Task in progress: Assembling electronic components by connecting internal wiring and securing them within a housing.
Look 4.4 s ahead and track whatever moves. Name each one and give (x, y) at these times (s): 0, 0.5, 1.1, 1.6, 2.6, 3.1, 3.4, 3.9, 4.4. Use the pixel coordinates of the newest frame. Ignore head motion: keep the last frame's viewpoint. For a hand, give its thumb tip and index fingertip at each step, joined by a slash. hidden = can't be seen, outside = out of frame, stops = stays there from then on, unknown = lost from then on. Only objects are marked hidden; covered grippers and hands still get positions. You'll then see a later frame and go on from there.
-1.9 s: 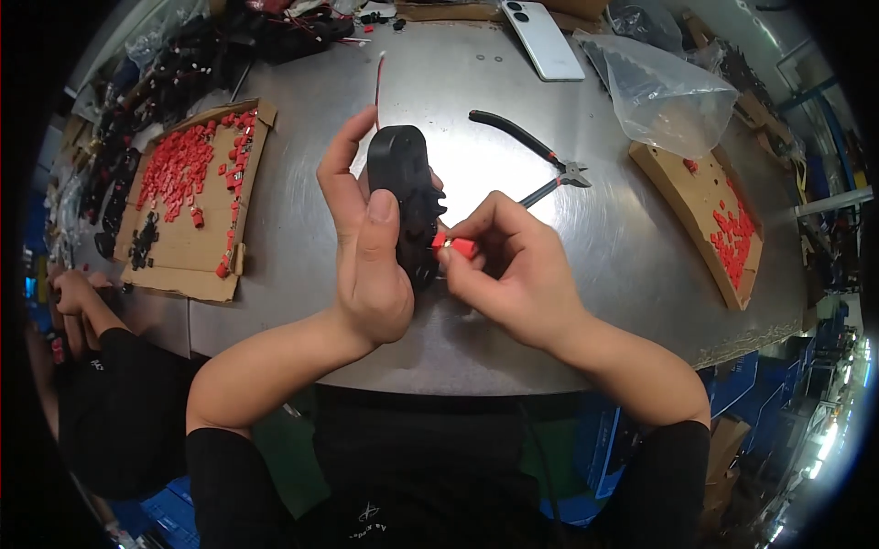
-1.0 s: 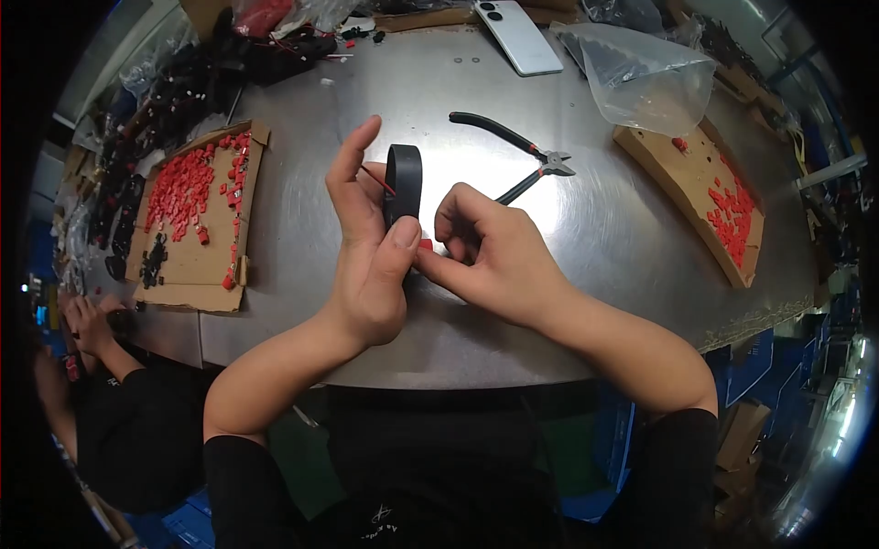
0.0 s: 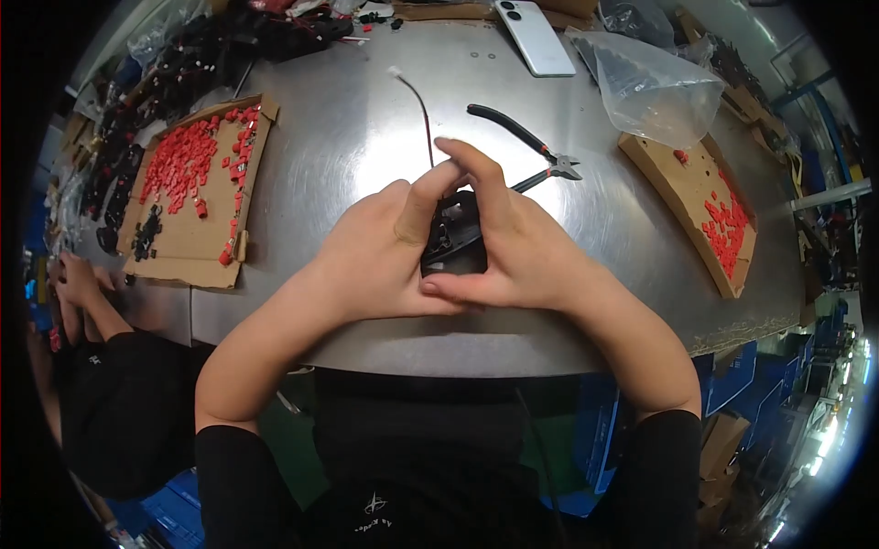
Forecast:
black oval fan housing with red wire: (456, 233) (426, 238) (451, 238) (449, 239) (487, 218) (480, 221) (476, 223) (469, 226) (464, 229)
red-capped metal connector: (410, 227) (399, 226) (424, 225) (425, 225) hidden hidden hidden (445, 213) (437, 215)
left hand: (463, 288)/(463, 162) (383, 164)/(403, 131) (413, 234)/(411, 206) (409, 232)/(407, 210) (469, 247)/(462, 196) (476, 233)/(487, 184) (467, 249)/(484, 186) (450, 255)/(445, 202) (438, 259)/(431, 203)
right hand: (438, 267)/(455, 140) (424, 280)/(429, 208) (458, 275)/(452, 205) (458, 280)/(453, 206) (498, 199)/(496, 119) (242, 151)/(242, 135) (248, 151)/(248, 138) (521, 167)/(521, 148) (507, 165)/(501, 144)

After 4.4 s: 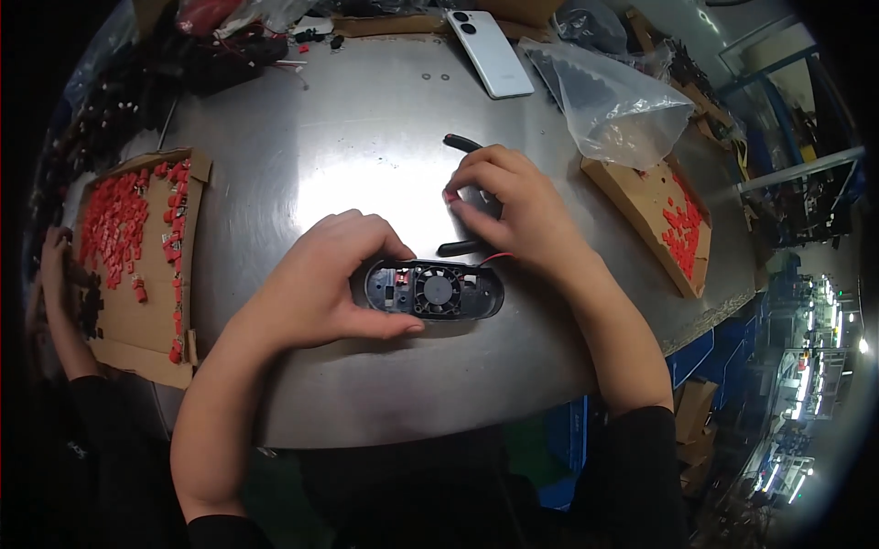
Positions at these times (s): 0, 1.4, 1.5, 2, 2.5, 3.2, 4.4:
black oval fan housing with red wire: (434, 290) (430, 287) (425, 286) (410, 287) (414, 287) (413, 287) (462, 334)
small red plastic clip: (449, 198) (462, 190) (437, 229) (407, 274) (420, 262) (413, 270) (434, 318)
left hand: (412, 326)/(394, 264) (412, 324)/(394, 262) (413, 322)/(395, 260) (413, 324)/(403, 259) (418, 317)/(399, 259) (415, 319)/(404, 260) (436, 367)/(430, 305)
right hand: (466, 204)/(459, 182) (465, 215)/(469, 197) (453, 239)/(453, 221) (427, 284)/(430, 270) (431, 272)/(435, 260) (431, 282)/(428, 269) (438, 234)/(431, 132)

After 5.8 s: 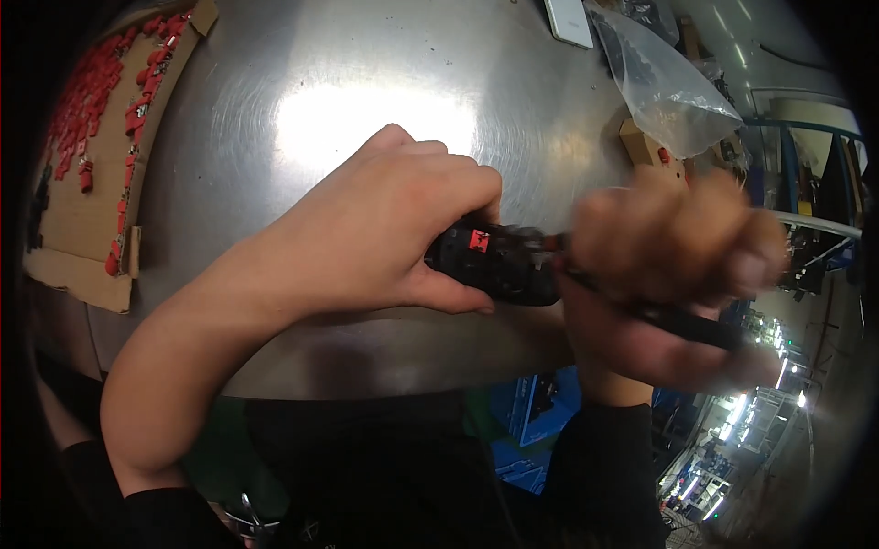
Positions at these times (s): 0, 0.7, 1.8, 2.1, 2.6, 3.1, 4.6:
black oval fan housing with red wire: (494, 262) (493, 263) (495, 256) (497, 257) (500, 257) (506, 254) (512, 264)
black-handled cutting pliers: (577, 261) (604, 259) (559, 266) (553, 273) (554, 271) (650, 267) (626, 226)
left hand: (472, 291)/(467, 226) (469, 301)/(468, 216) (484, 288)/(473, 223) (490, 289)/(474, 220) (489, 286)/(474, 221) (484, 289)/(471, 223) (488, 300)/(477, 235)
right hand: (771, 413)/(769, 260) (804, 346)/(726, 68) (740, 471)/(745, 143) (708, 535)/(751, 158) (758, 476)/(688, 152) (787, 322)/(675, 221) (780, 405)/(768, 214)

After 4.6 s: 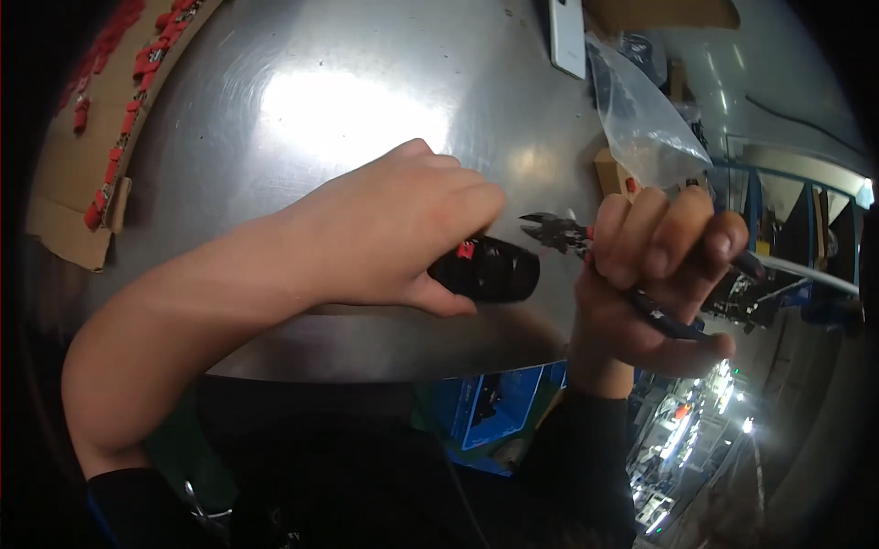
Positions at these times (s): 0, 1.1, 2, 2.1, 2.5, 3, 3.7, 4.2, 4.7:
black oval fan housing with red wire: (486, 269) (477, 262) (474, 255) (480, 258) (472, 263) (471, 265) (468, 271) (455, 283) (465, 243)
black-handled cutting pliers: (597, 247) (541, 275) (533, 331) (562, 301) (555, 298) (563, 297) (589, 326) (590, 268) (576, 272)
small red plastic clip: (466, 250) hidden (462, 240) (459, 242) (457, 243) (461, 243) (467, 250) (450, 247) (471, 207)
left hand: (459, 300)/(458, 239) (457, 290)/(469, 227) (462, 288)/(450, 222) (462, 292)/(452, 226) (454, 290)/(450, 227) (455, 290)/(455, 231) (454, 292)/(467, 240) (426, 276)/(495, 205) (426, 223)/(495, 140)
right hand: (723, 403)/(720, 251) (713, 372)/(646, 208) (612, 439)/(610, 309) (664, 418)/(655, 280) (676, 410)/(652, 272) (692, 409)/(648, 262) (671, 440)/(606, 285) (724, 332)/(685, 218) (654, 220)/(579, 173)

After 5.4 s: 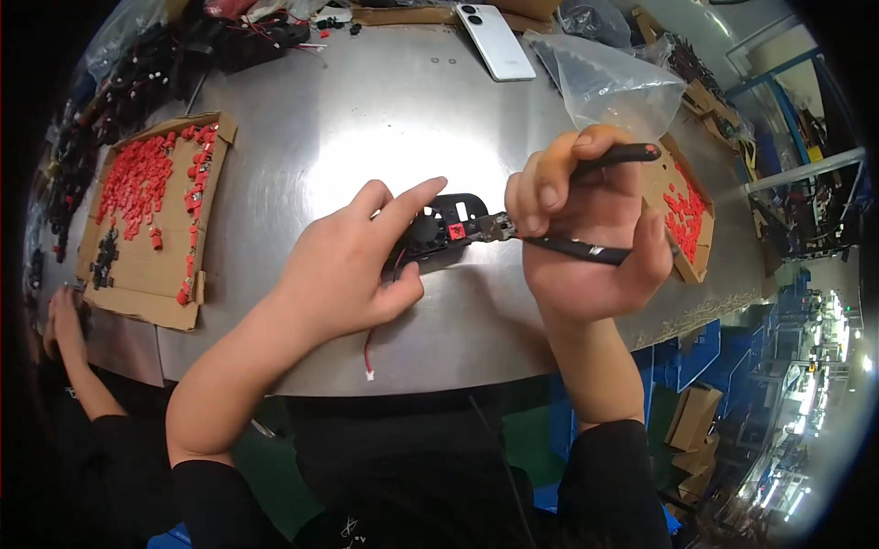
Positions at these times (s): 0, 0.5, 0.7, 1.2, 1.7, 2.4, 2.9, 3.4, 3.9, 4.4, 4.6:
black oval fan housing with red wire: (433, 231) (425, 258) (432, 268) (435, 267) (437, 267) (439, 268) (436, 269) (444, 275) (449, 260) (466, 265) (471, 266)
black-handled cutting pliers: (529, 233) (487, 261) (472, 265) (466, 278) (460, 280) (445, 294) (516, 242) (550, 204) (480, 221) (489, 259) (484, 263)
small red plastic clip: (456, 232) (448, 257) (449, 262) (451, 262) (453, 261) (452, 267) (451, 271) (460, 279) (461, 265) (469, 270) (470, 274)
left hand: (409, 271)/(430, 196) (432, 288)/(437, 217) (430, 293)/(442, 222) (433, 295)/(447, 220) (435, 293)/(446, 221) (438, 289)/(430, 248) (431, 290)/(459, 234) (425, 295)/(439, 247) (435, 286)/(452, 232) (438, 298)/(466, 223) (440, 302)/(468, 223)
right hand: (687, 216)/(585, 139) (679, 305)/(541, 175) (692, 315)/(528, 175) (663, 389)/(515, 220) (654, 389)/(507, 221) (468, 448)/(441, 229) (666, 224)/(499, 225) (590, 232)/(511, 276) (662, 243)/(514, 166) (676, 323)/(528, 191) (668, 343)/(520, 199)

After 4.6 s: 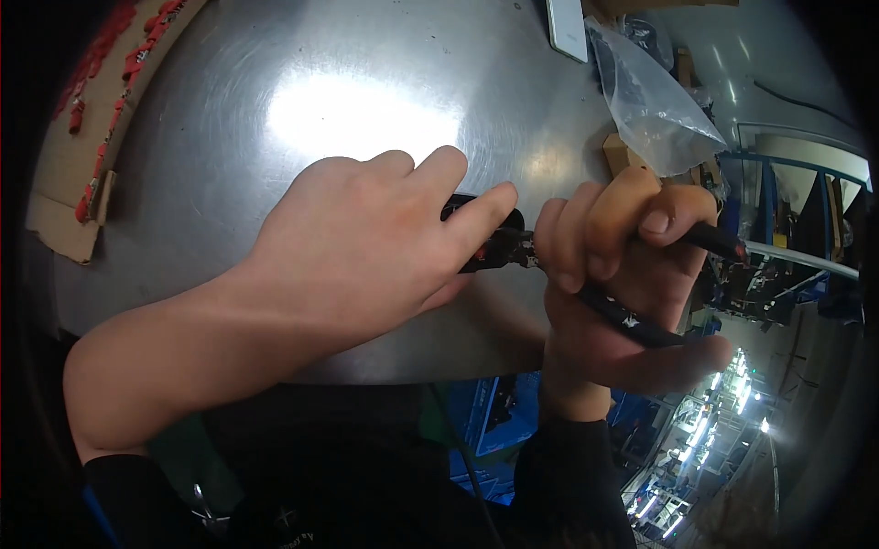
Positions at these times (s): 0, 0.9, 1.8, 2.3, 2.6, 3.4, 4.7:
black oval fan housing with red wire: (483, 244) (462, 228) (472, 245) (488, 252) (469, 243) (452, 236) (464, 235)
black-handled cutting pliers: (566, 269) (546, 302) (571, 302) (587, 314) (591, 299) (577, 301) (591, 240)
small red plastic clip: (479, 254) (476, 236) (480, 250) (488, 261) (480, 247) (470, 247) (444, 215)
left hand: (427, 276)/(500, 193) (444, 265)/(462, 175) (430, 274)/(500, 195) (433, 278)/(512, 209) (429, 265)/(502, 197) (417, 261)/(494, 194) (446, 276)/(443, 200)
right hand: (734, 408)/(655, 220) (642, 420)/(621, 317) (711, 425)/(656, 295) (722, 411)/(645, 303) (710, 435)/(682, 290) (691, 449)/(681, 301) (691, 203)/(609, 121)

